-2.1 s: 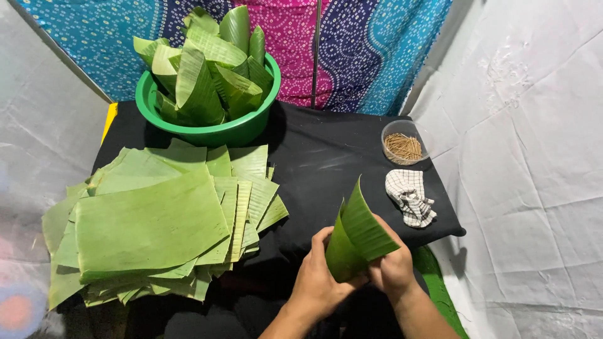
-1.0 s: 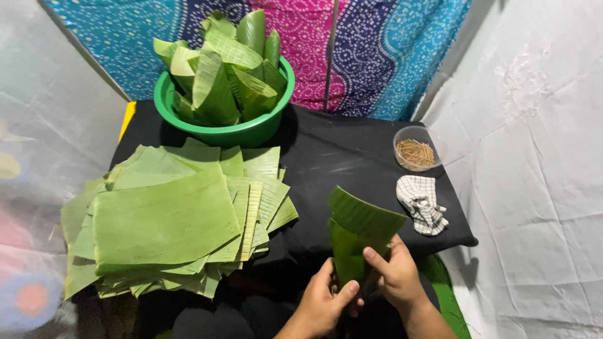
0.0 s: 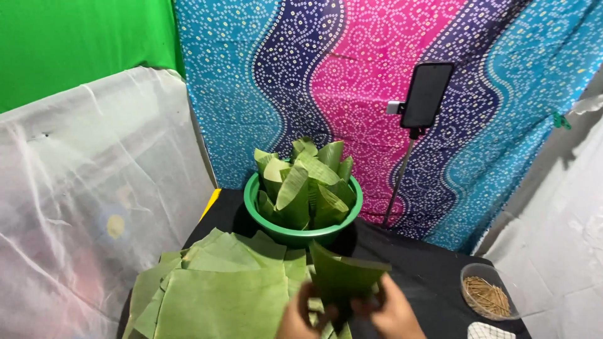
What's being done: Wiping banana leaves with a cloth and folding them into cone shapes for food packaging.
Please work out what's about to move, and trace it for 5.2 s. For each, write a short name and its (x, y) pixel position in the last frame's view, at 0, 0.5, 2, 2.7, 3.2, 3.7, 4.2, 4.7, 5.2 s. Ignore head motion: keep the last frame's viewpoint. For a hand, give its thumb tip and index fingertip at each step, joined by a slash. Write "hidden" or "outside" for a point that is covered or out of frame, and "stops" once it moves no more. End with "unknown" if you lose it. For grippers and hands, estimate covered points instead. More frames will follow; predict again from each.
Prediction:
folded banana leaf cone: (343, 281) (307, 177) (311, 217) stops
banana leaf sheet: (222, 306) (222, 306) (222, 306) (222, 306) (237, 306) (305, 293) outside outside (414, 338)
left hand: (330, 296)/(319, 268) (310, 203)/(296, 194) (285, 221)/(282, 209) (189, 324)/(169, 318) (180, 322)/(170, 324) (247, 304)/(241, 305) outside/(364, 338) (360, 338)/(352, 336) outside/(347, 301)
right hand: (358, 306)/(362, 267) (316, 195)/(322, 183) (339, 227)/(349, 210) (296, 322)/(300, 310) (300, 317)/(302, 314) (375, 320)/(375, 317) outside outside outside/(483, 335)

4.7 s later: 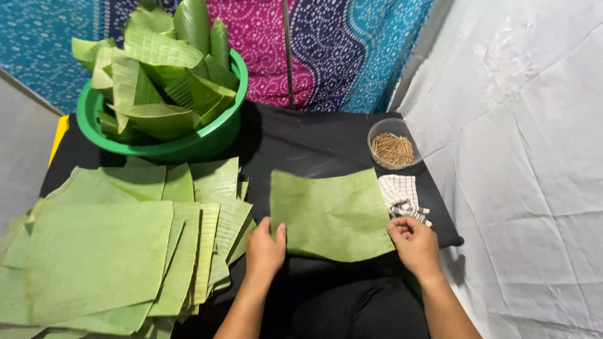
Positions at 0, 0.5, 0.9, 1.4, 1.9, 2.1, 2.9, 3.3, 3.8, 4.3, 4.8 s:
white checkered cloth: (402, 198) (394, 191) (427, 183) (291, 210) (379, 203) (386, 203) (336, 197) (380, 193) (285, 189) (380, 180) (280, 181)
left hand: (281, 227)/(274, 227) (283, 232)/(260, 199) (278, 246)/(280, 203) (288, 238)/(276, 208) (281, 240)/(272, 209) (284, 245)/(272, 211) (291, 246)/(273, 211) (293, 247)/(274, 210) (288, 246)/(274, 215) (295, 245)/(278, 209) (294, 246)/(278, 215)
right hand: (391, 229)/(393, 229) (390, 211)/(390, 185) (436, 202)/(430, 179) (293, 231)/(280, 207) (377, 221)/(369, 198) (387, 220)/(378, 198) (334, 221)/(326, 193) (382, 211)/(370, 187) (287, 209)/(275, 189) (379, 198)/(369, 175) (282, 193)/(272, 177)

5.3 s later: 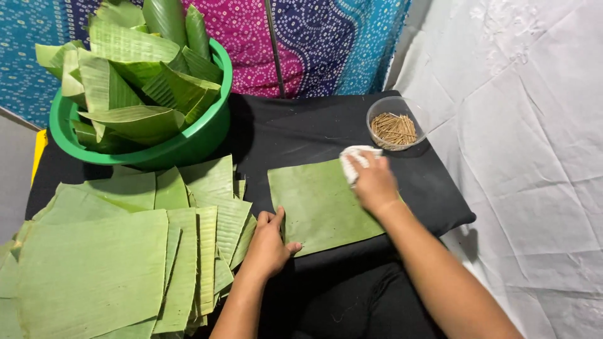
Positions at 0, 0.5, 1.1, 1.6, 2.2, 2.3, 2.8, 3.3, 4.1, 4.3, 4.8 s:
banana leaf sheet: (330, 203) (330, 203) (330, 203) (330, 203) (375, 235) (391, 258) (349, 217) (340, 207) stops
white checkered cloth: (357, 161) (330, 183) (370, 199) (435, 193) (436, 194) (436, 194) (436, 194) (436, 194) (300, 207) (304, 209) (406, 196)
left hand: (299, 247)/(277, 211) (299, 247)/(279, 211) (299, 248)/(278, 211) (300, 248)/(294, 227) (337, 277)/(335, 263) (337, 273)/(332, 266) (283, 192)/(282, 190) (293, 217)/(288, 198) (295, 230)/(284, 204) (295, 236)/(283, 203) (301, 240)/(283, 204)
right hand: (357, 187)/(349, 159) (329, 206)/(321, 180) (369, 224)/(363, 195) (441, 216)/(425, 185) (422, 245)/(406, 232) (441, 243)/(429, 227) (372, 167)/(368, 160) (398, 179)/(407, 159) (302, 219)/(295, 200) (302, 224)/(291, 204) (407, 195)/(399, 178)

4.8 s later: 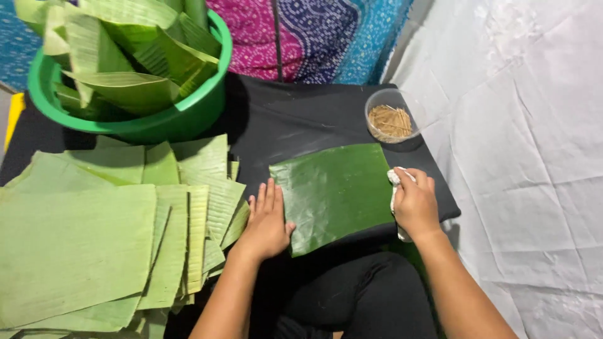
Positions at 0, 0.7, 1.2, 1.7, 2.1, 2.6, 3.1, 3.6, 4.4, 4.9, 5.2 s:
banana leaf sheet: (334, 195) (334, 195) (334, 195) (334, 195) (334, 195) (334, 195) (334, 195) (334, 195) (334, 195) (373, 200) (366, 212)
white checkered cloth: (399, 186) (336, 179) (328, 170) (326, 168) (374, 164) (264, 169) (382, 148) (315, 201) (441, 187) (462, 196) (462, 196)
left hand: (293, 225)/(276, 188) (292, 229)/(276, 189) (290, 229)/(273, 191) (288, 227)/(273, 189) (292, 230)/(275, 191) (286, 231)/(276, 188) (295, 226)/(278, 187) (296, 225)/(280, 188) (311, 265)/(309, 229) (320, 235)/(322, 227) (285, 196)/(292, 191)
right hand: (400, 186)/(394, 169) (336, 189)/(326, 174) (336, 177)/(328, 159) (328, 175)/(321, 163) (376, 168)/(375, 157) (265, 182)/(259, 171) (372, 156)/(371, 142) (309, 220)/(296, 205) (428, 192)/(426, 176) (374, 238)/(375, 206) (425, 204)/(419, 189)

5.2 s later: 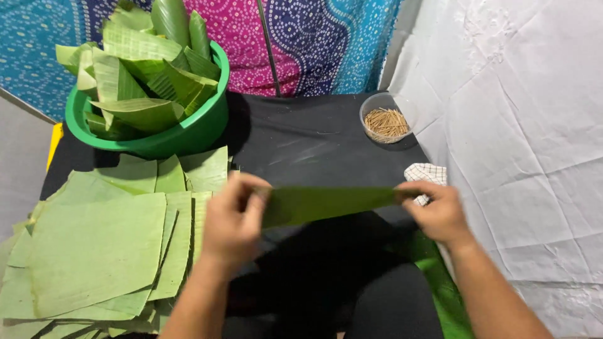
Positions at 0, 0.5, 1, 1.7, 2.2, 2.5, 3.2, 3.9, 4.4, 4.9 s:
banana leaf sheet: (330, 203) (335, 204) (335, 200) (349, 275) (354, 293) (330, 251) (337, 226) (338, 237) stops
left hand: (264, 196)/(270, 191) (274, 183)/(266, 169) (281, 234)/(281, 230) (312, 209)/(312, 207) (347, 241)/(360, 230) (322, 226)/(331, 225) (308, 235)/(307, 228) (297, 272)/(306, 260) (303, 231)/(306, 240) (307, 238)/(321, 221)
right hand: (405, 202)/(397, 187) (373, 172)/(376, 171) (377, 173)/(378, 170) (370, 255)/(364, 260) (345, 257)/(329, 257) (346, 223)/(324, 221) (362, 211)/(351, 202) (357, 226)/(353, 214) (360, 242)/(350, 231) (356, 240)/(351, 230)

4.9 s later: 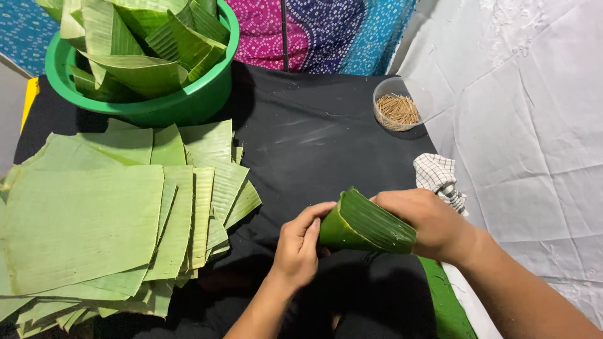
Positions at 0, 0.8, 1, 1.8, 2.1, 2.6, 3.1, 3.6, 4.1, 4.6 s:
banana leaf sheet: (360, 227) (350, 216) (350, 215) (346, 205) (350, 206) (351, 204) (322, 189) (340, 209) (345, 197) (338, 148)
left hand: (319, 223)/(334, 206) (347, 253)/(349, 225) (347, 251)/(348, 227) (343, 243)/(351, 241) (344, 244)/(336, 230) (355, 260)/(334, 224) (322, 228)/(324, 211) (330, 242)/(336, 225) (334, 230)/(342, 217) (329, 178)/(334, 162)
right hand: (376, 229)/(371, 218) (368, 210)/(353, 196) (365, 213)/(351, 204) (344, 233)/(345, 224) (346, 229)/(346, 220) (342, 227)/(347, 218) (331, 248)/(326, 225) (342, 239)/(345, 217) (348, 222)/(351, 207) (363, 152)/(363, 132)

